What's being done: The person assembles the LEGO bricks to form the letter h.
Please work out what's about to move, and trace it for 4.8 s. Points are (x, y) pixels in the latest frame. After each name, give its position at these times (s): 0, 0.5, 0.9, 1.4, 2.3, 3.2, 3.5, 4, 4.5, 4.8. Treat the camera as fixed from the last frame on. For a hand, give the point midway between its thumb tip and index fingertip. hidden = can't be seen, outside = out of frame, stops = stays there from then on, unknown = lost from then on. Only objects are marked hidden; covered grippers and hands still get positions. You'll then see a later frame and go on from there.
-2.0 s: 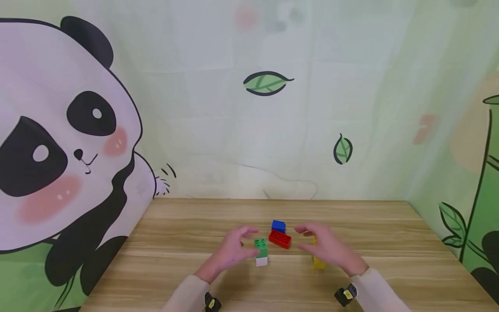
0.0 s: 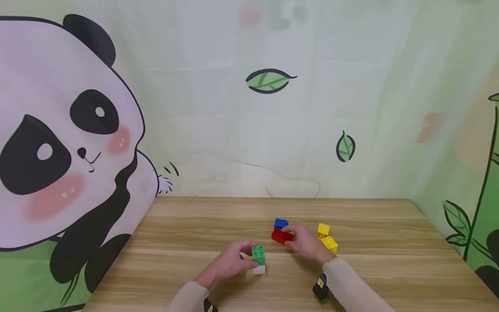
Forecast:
long red brick: (282, 237) (281, 240) (280, 245) (281, 246) (288, 252) (293, 255) (294, 256) (295, 257) (292, 255) (288, 254)
right hand: (278, 231) (277, 235) (277, 238) (278, 237) (284, 244) (286, 244) (285, 244) (283, 243) (278, 244) (274, 244)

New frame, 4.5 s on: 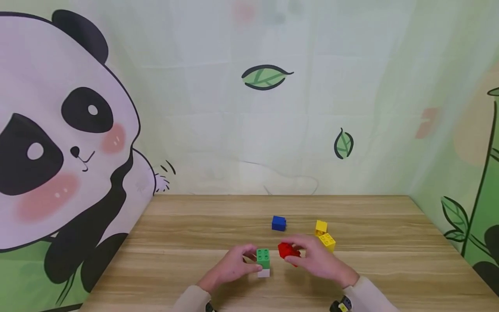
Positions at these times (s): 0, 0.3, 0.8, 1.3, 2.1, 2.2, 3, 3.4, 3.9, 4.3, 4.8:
long red brick: (289, 253) (285, 252) (282, 251) (275, 251) (270, 252) stops
right hand: (276, 242) (272, 242) (269, 241) (265, 243) (262, 246) (262, 246) (261, 248) (262, 248) (263, 250) (262, 247) (260, 242)

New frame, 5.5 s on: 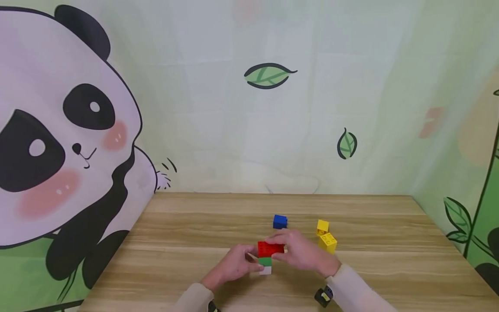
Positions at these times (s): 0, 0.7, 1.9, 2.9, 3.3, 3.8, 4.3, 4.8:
left hand: (260, 254) (261, 254) (262, 254) (262, 254) (262, 253) (262, 249) (264, 243) (268, 242)
right hand: (263, 242) (264, 243) (264, 242) (264, 242) (264, 242) (268, 239) (292, 231) (313, 231)

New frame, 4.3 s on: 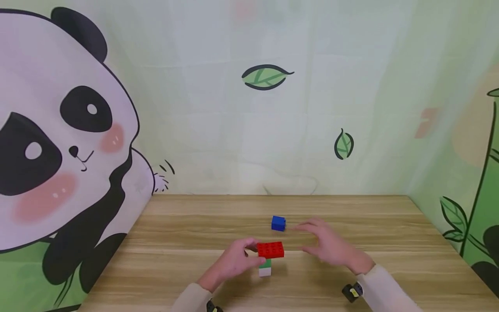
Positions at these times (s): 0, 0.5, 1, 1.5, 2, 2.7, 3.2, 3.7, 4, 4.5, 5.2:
tall yellow brick: (325, 246) (324, 248) (324, 248) (321, 251) (315, 256) (303, 260) (295, 262) (291, 264) (290, 263) (285, 264) (284, 264)
left hand: (262, 244) (266, 243) (267, 243) (267, 243) (266, 244) (267, 244) (272, 242) stops
right hand: (290, 231) (312, 231) (316, 234) (311, 240) (305, 244) (295, 249) (287, 249) (283, 250) (282, 251) (277, 250) (276, 249)

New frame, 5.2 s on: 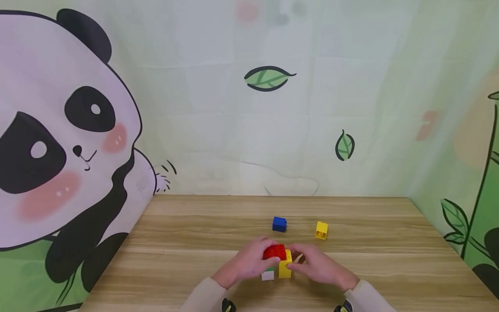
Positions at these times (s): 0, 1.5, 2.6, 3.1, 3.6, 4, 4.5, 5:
left hand: (275, 245) (274, 246) (276, 248) (276, 248) (276, 248) (271, 249) (265, 250) (264, 251)
right hand: (277, 250) (277, 255) (279, 254) (279, 255) (280, 255) (281, 256) (283, 253) (305, 230)

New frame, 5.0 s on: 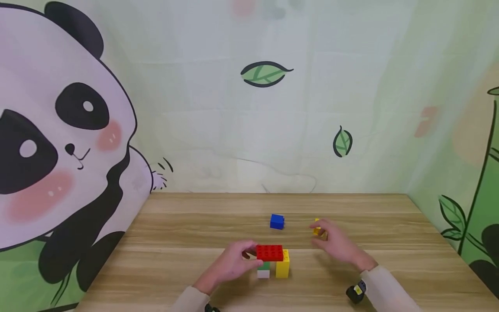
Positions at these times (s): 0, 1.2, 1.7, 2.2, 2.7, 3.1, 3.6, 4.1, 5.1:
small yellow brick: (318, 228) (319, 228) (319, 230) (319, 233) (319, 235) (315, 235) (308, 235) (303, 233) (284, 237)
right hand: (302, 228) (311, 217) (309, 222) (310, 225) (309, 229) (305, 229) (298, 230) (293, 228) (276, 232)

